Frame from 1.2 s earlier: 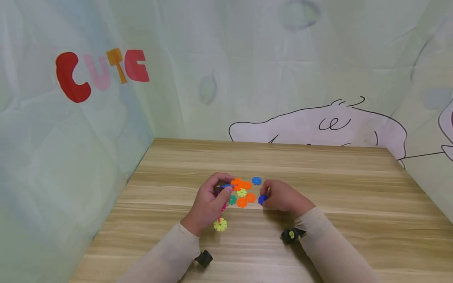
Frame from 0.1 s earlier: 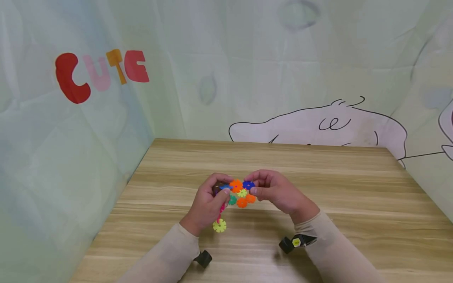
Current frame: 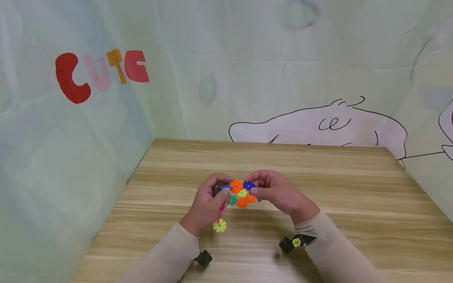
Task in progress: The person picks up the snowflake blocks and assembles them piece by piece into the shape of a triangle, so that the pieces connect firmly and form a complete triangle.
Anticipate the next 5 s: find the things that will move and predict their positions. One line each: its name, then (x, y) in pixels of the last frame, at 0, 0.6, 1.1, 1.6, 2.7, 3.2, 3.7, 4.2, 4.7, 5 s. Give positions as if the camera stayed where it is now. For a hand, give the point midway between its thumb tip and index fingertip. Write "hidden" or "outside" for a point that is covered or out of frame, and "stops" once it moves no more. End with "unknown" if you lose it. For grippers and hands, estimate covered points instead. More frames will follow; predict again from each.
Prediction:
light blue snowflake block: (256, 181) (256, 181) (256, 181) (256, 181) (261, 197) (263, 198) (253, 182) stops
right hand: (238, 186) (237, 189) (243, 178) (249, 184) (253, 197) (254, 198) (243, 181) stops

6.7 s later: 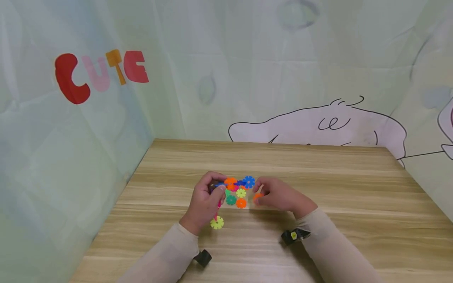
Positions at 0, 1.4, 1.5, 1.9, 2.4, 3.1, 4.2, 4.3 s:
multicolored snowflake block assembly: (221, 186) (218, 184) (219, 185) (219, 184) (225, 185) (230, 182) (217, 191) (217, 193)
dark blue snowflake block: (241, 182) (238, 180) (239, 181) (238, 179) (242, 181) (247, 180) (236, 192) (235, 196)
light blue snowflake block: (248, 182) (246, 179) (247, 179) (246, 177) (251, 183) (256, 180) (244, 191) (241, 198)
orange snowflake block: (258, 197) (257, 179) (258, 179) (256, 177) (260, 178) (265, 180) hidden hidden
left hand: (218, 181) (215, 181) (216, 182) (216, 180) (218, 178) (217, 175) (204, 166) (204, 167)
right hand: (247, 197) (246, 179) (246, 178) (245, 175) (235, 184) (239, 179) (228, 190) (228, 192)

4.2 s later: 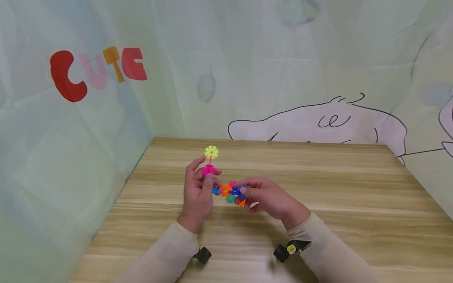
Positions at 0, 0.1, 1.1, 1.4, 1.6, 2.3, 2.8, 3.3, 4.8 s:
multicolored snowflake block assembly: (217, 189) (216, 191) (213, 192) (213, 191) (214, 192) (213, 192) (212, 193) (212, 194) (220, 200)
orange snowflake block: (241, 203) (241, 203) (241, 203) (241, 202) (241, 202) (243, 205) (247, 208) (248, 207) (254, 171)
left hand: (203, 165) (204, 166) (195, 168) (195, 167) (196, 167) (195, 168) (194, 168) (194, 167) (205, 166)
right hand: (228, 189) (227, 191) (240, 198) (237, 202) (236, 204) (234, 207) (238, 208) (240, 209) (244, 170)

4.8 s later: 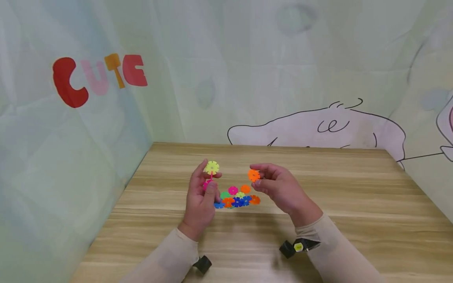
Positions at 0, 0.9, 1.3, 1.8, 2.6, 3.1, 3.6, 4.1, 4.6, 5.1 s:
multicolored snowflake block assembly: (219, 204) (227, 215) (227, 217) (223, 212) (216, 203) (215, 202) (215, 203) (216, 204) (219, 206) (222, 211)
dark blue snowflake block: (237, 202) (244, 217) (244, 223) (242, 214) (235, 200) (233, 198) (234, 200) (235, 201) (238, 205) (241, 213)
light blue snowflake block: (246, 200) (253, 217) (253, 224) (251, 215) (244, 198) (243, 197) (243, 199) (244, 200) (246, 204) (250, 213)
orange snowflake block: (255, 200) (261, 219) (260, 226) (260, 217) (254, 198) (252, 197) (253, 198) (253, 199) (256, 204) (259, 214)
orange snowflake block: (254, 175) (243, 183) (242, 184) (234, 176) (217, 166) (215, 165) (215, 165) (215, 166) (220, 170) (230, 176)
orange snowflake block: (245, 189) (245, 189) (245, 189) (245, 189) (245, 189) (254, 196) (257, 203) (256, 196) (251, 177) (244, 178)
left hand: (204, 170) (223, 181) (224, 183) (215, 174) (198, 168) (196, 167) (196, 167) (197, 168) (203, 171) (211, 176)
right hand: (244, 175) (234, 182) (233, 184) (235, 178) (244, 196) (248, 199) (252, 204) (249, 197) (240, 176) (236, 177)

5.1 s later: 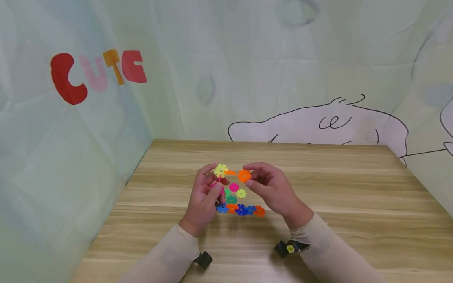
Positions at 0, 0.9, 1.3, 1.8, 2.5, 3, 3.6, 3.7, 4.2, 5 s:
light blue snowflake block: (251, 210) (256, 214) (253, 205) (251, 201) (251, 201) (251, 201) (250, 202) (251, 202) (253, 207) (254, 209)
orange snowflake block: (260, 211) (265, 215) (262, 204) (261, 199) (260, 199) (261, 200) (260, 201) (260, 202) (263, 207) (264, 210)
orange snowflake block: (231, 173) (235, 177) (228, 172) (221, 168) (222, 169) (222, 169) (222, 169) (222, 170) (227, 173) (230, 173)
orange snowflake block: (244, 175) (244, 178) (238, 173) (231, 169) (232, 169) (232, 169) (232, 170) (232, 170) (237, 173) (240, 173)
yellow snowflake block: (241, 193) (241, 193) (241, 193) (241, 193) (249, 201) (255, 207) (255, 178) (254, 175) stops
right hand: (236, 175) (234, 177) (239, 168) (242, 193) (247, 199) (249, 204) (244, 177) (243, 175) stops

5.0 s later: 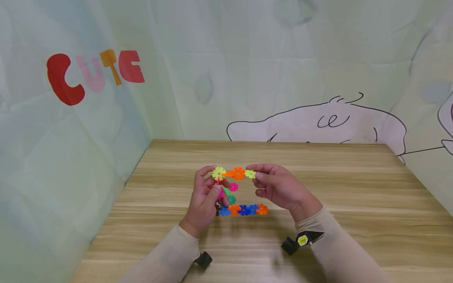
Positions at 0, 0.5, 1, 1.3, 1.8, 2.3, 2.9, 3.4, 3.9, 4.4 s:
multicolored snowflake block assembly: (224, 211) (225, 211) (225, 211) (227, 209) (225, 213) (225, 216) (224, 218) stops
orange snowflake block: (263, 209) (263, 211) (263, 209) (265, 206) (259, 218) (260, 219) (256, 213) stops
orange snowflake block: (229, 173) (230, 175) (229, 175) (229, 175) (228, 176) (226, 179) (224, 184) (224, 185) (224, 186) (225, 188)
orange snowflake block: (239, 173) (239, 174) (239, 175) (239, 175) (238, 175) (236, 179) (234, 182) (233, 184) stops
yellow snowflake block: (250, 174) (251, 174) (249, 176) (249, 176) (247, 177) (247, 179) (246, 182) (244, 183) stops
left hand: (210, 176) (210, 176) (210, 176) (211, 176) (211, 176) (216, 177) (219, 181) (219, 183) stops
right hand: (242, 172) (243, 173) (242, 175) (241, 174) (240, 175) (238, 178) (237, 181) (235, 183) (236, 185) (236, 187)

